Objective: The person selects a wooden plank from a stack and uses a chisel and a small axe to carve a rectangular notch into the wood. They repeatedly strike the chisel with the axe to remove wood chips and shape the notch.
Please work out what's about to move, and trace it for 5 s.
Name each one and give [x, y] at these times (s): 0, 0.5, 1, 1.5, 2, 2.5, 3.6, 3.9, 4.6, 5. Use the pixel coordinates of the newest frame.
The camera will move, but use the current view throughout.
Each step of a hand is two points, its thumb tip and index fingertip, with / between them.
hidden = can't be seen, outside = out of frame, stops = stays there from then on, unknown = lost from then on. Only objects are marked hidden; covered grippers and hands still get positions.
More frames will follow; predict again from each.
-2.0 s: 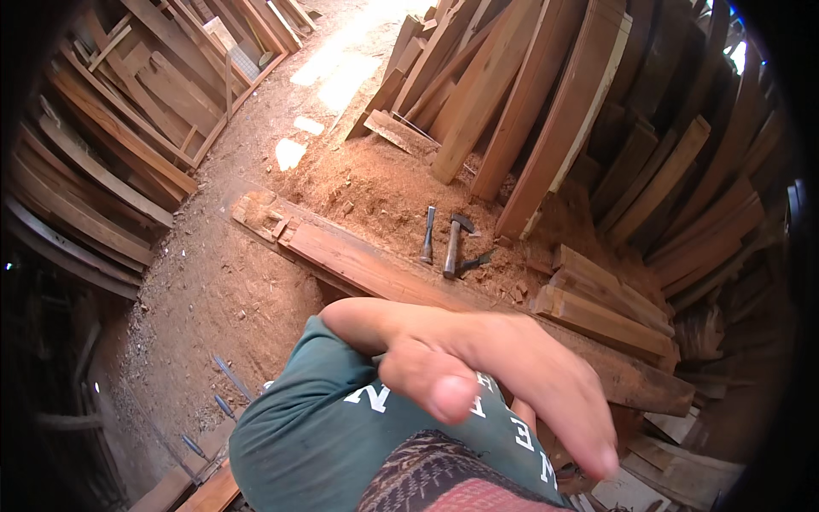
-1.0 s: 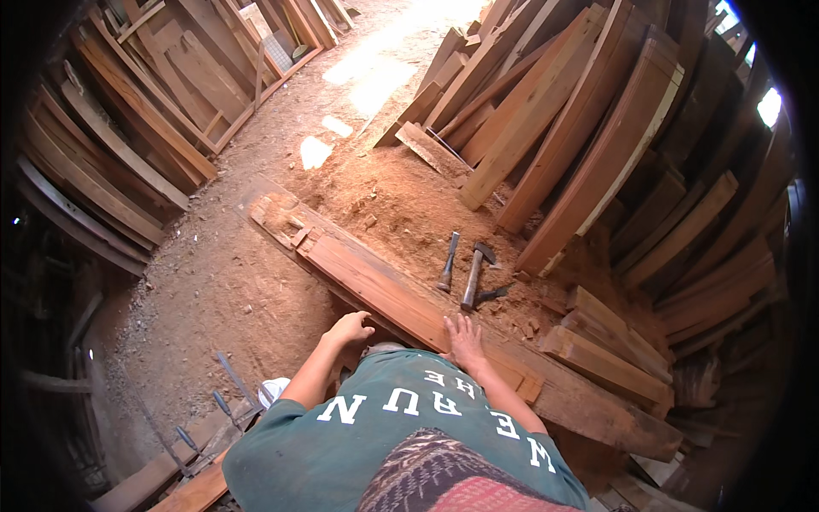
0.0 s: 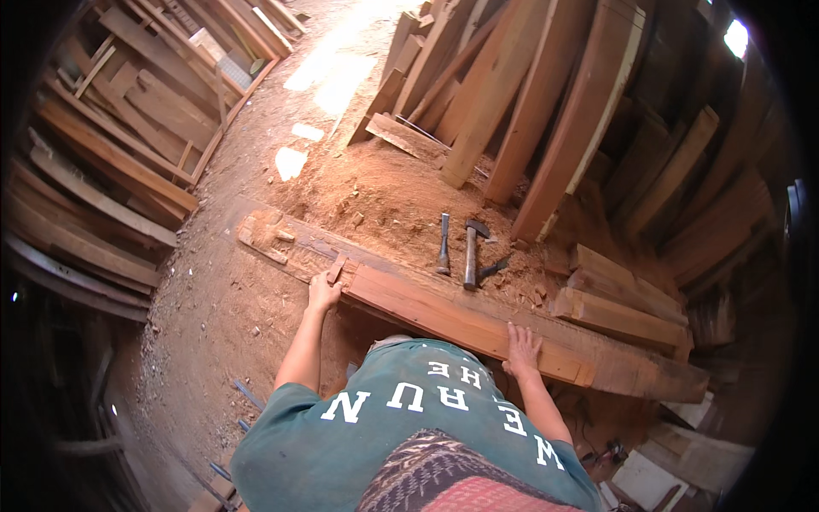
reddish plank with tenon ends: [442, 316] [467, 327] [472, 330] [513, 349] [529, 347] [527, 350] [625, 310] [625, 310] [632, 307] [642, 307]
left hand: [341, 283]/[326, 270] [343, 256]/[334, 262] [337, 249]/[326, 261] [385, 287]/[369, 286] [390, 308]/[390, 300] [389, 300]/[390, 297] [534, 324]/[529, 310] [549, 305]/[533, 297] [565, 288]/[549, 286] [578, 294]/[565, 280]
right hand: [504, 364]/[513, 323] [528, 365]/[557, 368] [569, 373]/[590, 382] [579, 380]/[582, 398] [590, 359]/[587, 380] [592, 358]/[586, 368] [602, 361]/[605, 361] [584, 330]/[590, 320] [595, 353]/[598, 350] [599, 350]/[602, 347]

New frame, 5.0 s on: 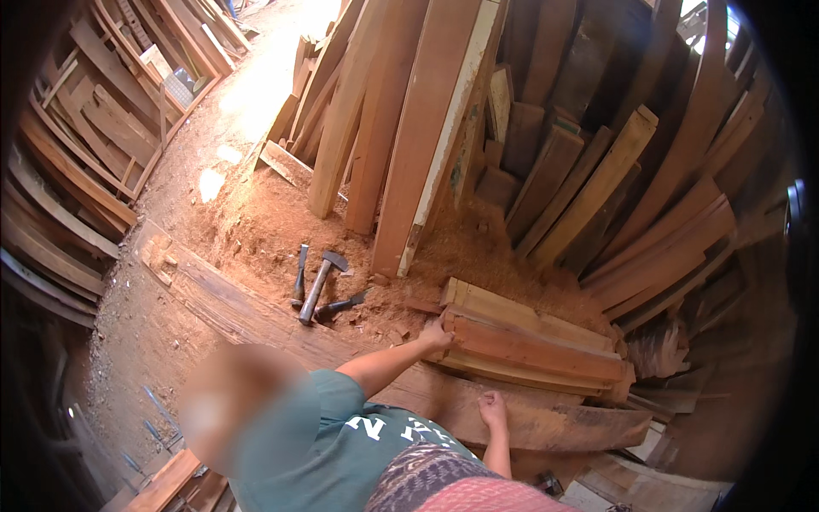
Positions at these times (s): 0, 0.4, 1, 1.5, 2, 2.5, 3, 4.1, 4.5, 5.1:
light brown plank with pencil marks: [381, 115] [381, 115] [381, 115] [381, 115] [397, 98] [329, 80] [256, 102] [288, 309] [303, 361] [308, 349]
left hand: [452, 333]/[440, 316] [374, 330]/[365, 322] [311, 211]/[304, 201] [376, 122]/[358, 104] [382, 112]/[373, 112] [334, 103]/[333, 100] [273, 140]/[280, 137] [327, 319]/[309, 302] [333, 372]/[323, 353] [321, 373]/[333, 335]
right hand: [477, 397]/[484, 393] [453, 390]/[460, 386] [424, 400]/[432, 397] [403, 428]/[404, 431] [412, 419]/[415, 420] [403, 426]/[404, 427] [414, 416]/[414, 417] [438, 400]/[456, 392] [443, 404]/[471, 408] [444, 391]/[467, 393]

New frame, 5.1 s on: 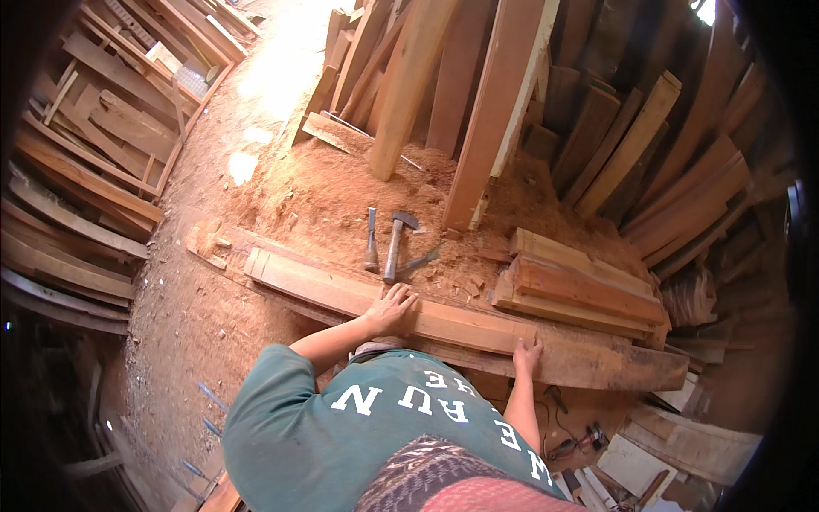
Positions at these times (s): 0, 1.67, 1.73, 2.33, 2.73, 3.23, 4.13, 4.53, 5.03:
light brown plank with pencil marks: [390, 311] [393, 300] [388, 299] [335, 299] [450, 331] stops
chisel with worn wooden handle: [371, 239] [371, 239] [371, 239] [371, 239] [371, 239] [374, 235] [386, 263] [399, 301] [410, 302]
small axe with wooden handle: [395, 242] [395, 242] [395, 242] [395, 242] [395, 242] [402, 235] [461, 320] [449, 416] [418, 454]
left hand: [406, 334]/[416, 293] [381, 296]/[382, 286] [380, 297]/[382, 287] [317, 298]/[317, 282] [332, 272]/[338, 254] [371, 266]/[376, 263] [388, 275]/[391, 266] [407, 323]/[411, 304] [404, 316]/[405, 297]
right hand: [521, 339]/[540, 339] [545, 322]/[553, 330] [545, 324]/[553, 332] [484, 331]/[495, 340] [430, 293]/[444, 285] [397, 268]/[405, 269] [440, 342]/[451, 338] [422, 419]/[431, 417] [397, 440]/[399, 443]

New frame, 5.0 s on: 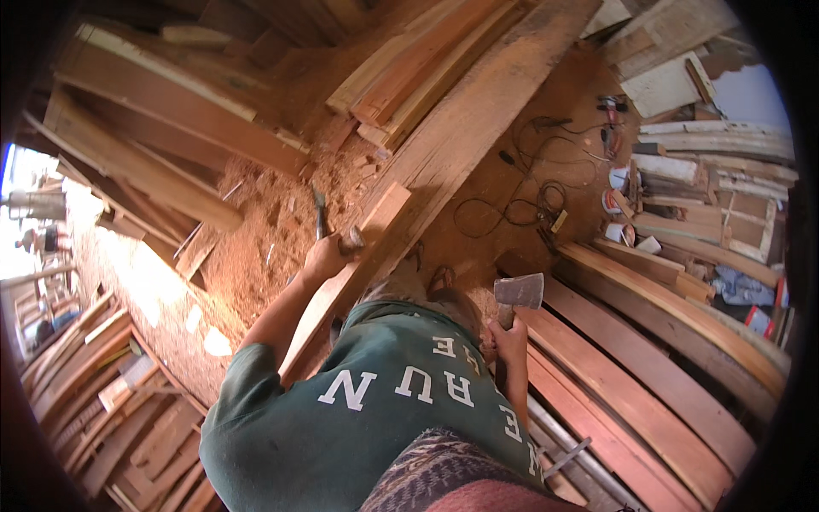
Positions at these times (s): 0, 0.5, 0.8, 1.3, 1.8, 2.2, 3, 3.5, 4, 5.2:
chisel with worn wooden handle: [343, 246] [351, 242] [353, 232] [360, 222] [351, 207] [334, 164] [348, 168] [352, 167] [379, 179] [358, 217]
small axe with wooden handle: [509, 307] [471, 327] [454, 352] [442, 391] [385, 328] [361, 308] [357, 307] [383, 306] [268, 288] [394, 208]
left hand: [357, 256]/[341, 247] [364, 255]/[349, 241] [362, 247]/[349, 231] [362, 243]/[350, 219] [361, 222]/[352, 212] [348, 151]/[351, 145] [383, 175]/[380, 174] [394, 180]/[391, 179] [418, 189]/[416, 176] [413, 257]/[413, 238]
right hand: [489, 317]/[495, 316] [454, 340]/[464, 336] [435, 360]/[442, 356] [423, 390]/[428, 387] [368, 341]/[385, 333] [342, 325]/[360, 311] [337, 323]/[359, 312] [366, 310]/[380, 309] [432, 277]/[468, 261] [420, 238]/[446, 228]

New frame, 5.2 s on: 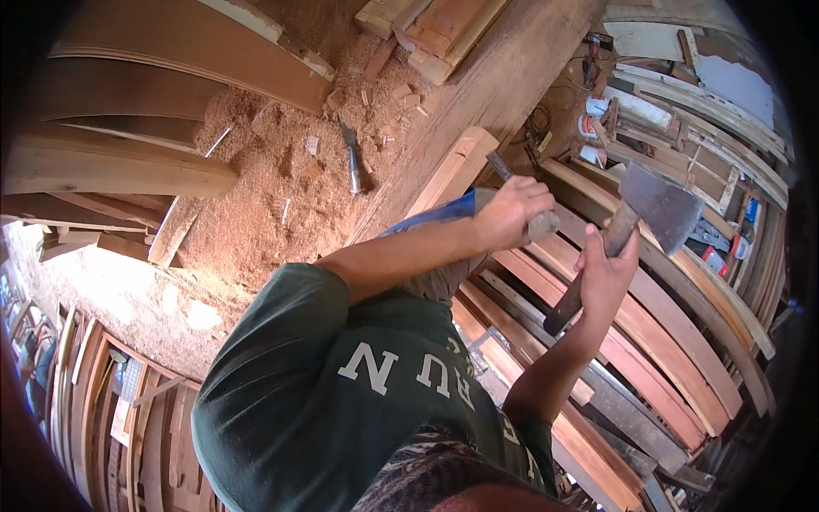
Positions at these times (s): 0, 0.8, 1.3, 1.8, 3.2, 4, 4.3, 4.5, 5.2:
chisel with worn wooden handle: [522, 196] [463, 114] [469, 117] [476, 134] [506, 178] [485, 159] [497, 153] stops
small axe with wooden handle: [627, 228] [570, 253] [576, 247] [524, 170] [571, 234] [522, 202] [550, 207] [527, 191] [600, 237]
left hand: [540, 223]/[547, 208] [501, 127]/[487, 126] [508, 132]/[492, 129] [514, 155]/[509, 141] [527, 200]/[531, 187] [514, 180]/[514, 169] [523, 166]/[518, 155] [521, 167]/[515, 157] [523, 160]/[515, 150]
right hand: [588, 225]/[604, 216] [541, 260]/[556, 246] [549, 254]/[565, 237] [521, 204]/[532, 187] [547, 237]/[562, 223] [520, 223]/[529, 215] [525, 216]/[534, 210] [523, 212]/[533, 202] [537, 204]/[550, 193]

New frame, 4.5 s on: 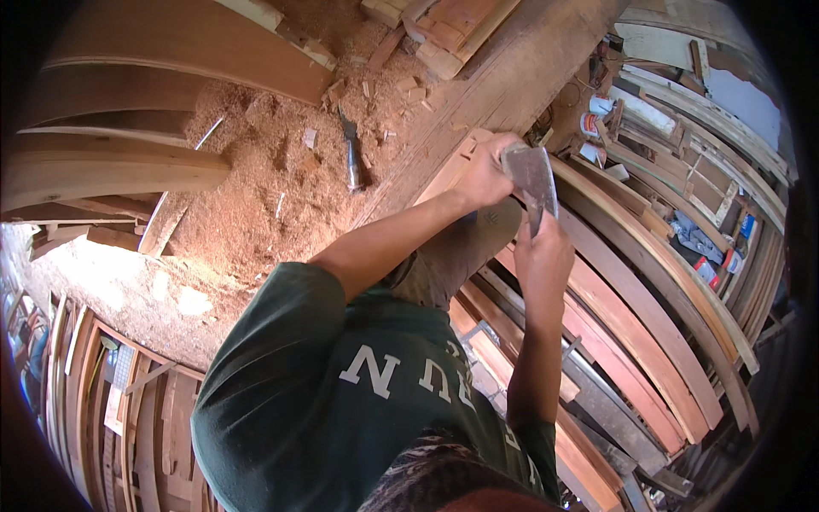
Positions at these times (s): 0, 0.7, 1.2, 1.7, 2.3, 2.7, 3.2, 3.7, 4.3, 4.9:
chisel with worn wooden handle: [499, 156] [505, 153] [518, 180] [505, 166] [500, 151] [492, 150] [492, 150] [490, 157] [490, 156] [444, 60]
small axe with wooden handle: [535, 202] [605, 258] [578, 237] [569, 227] [538, 198] [530, 189] [527, 182] [531, 192] [528, 190] [531, 245]
left hand: [530, 174]/[525, 164] [531, 166]/[525, 155] [538, 208]/[540, 194] [527, 183]/[525, 170] [531, 165]/[524, 155] [531, 164]/[525, 155] [519, 170]/[515, 161] [527, 174]/[520, 166] [509, 163]/[509, 157] [470, 81]/[467, 75]
right hand: [529, 223]/[541, 213] [546, 219]/[559, 207] [548, 249]/[565, 235] [543, 234]/[554, 224] [529, 216]/[536, 205] [528, 212]/[537, 205] [525, 213]/[538, 200] [529, 217]/[539, 200] [525, 216]/[534, 207] [515, 264]/[529, 246]

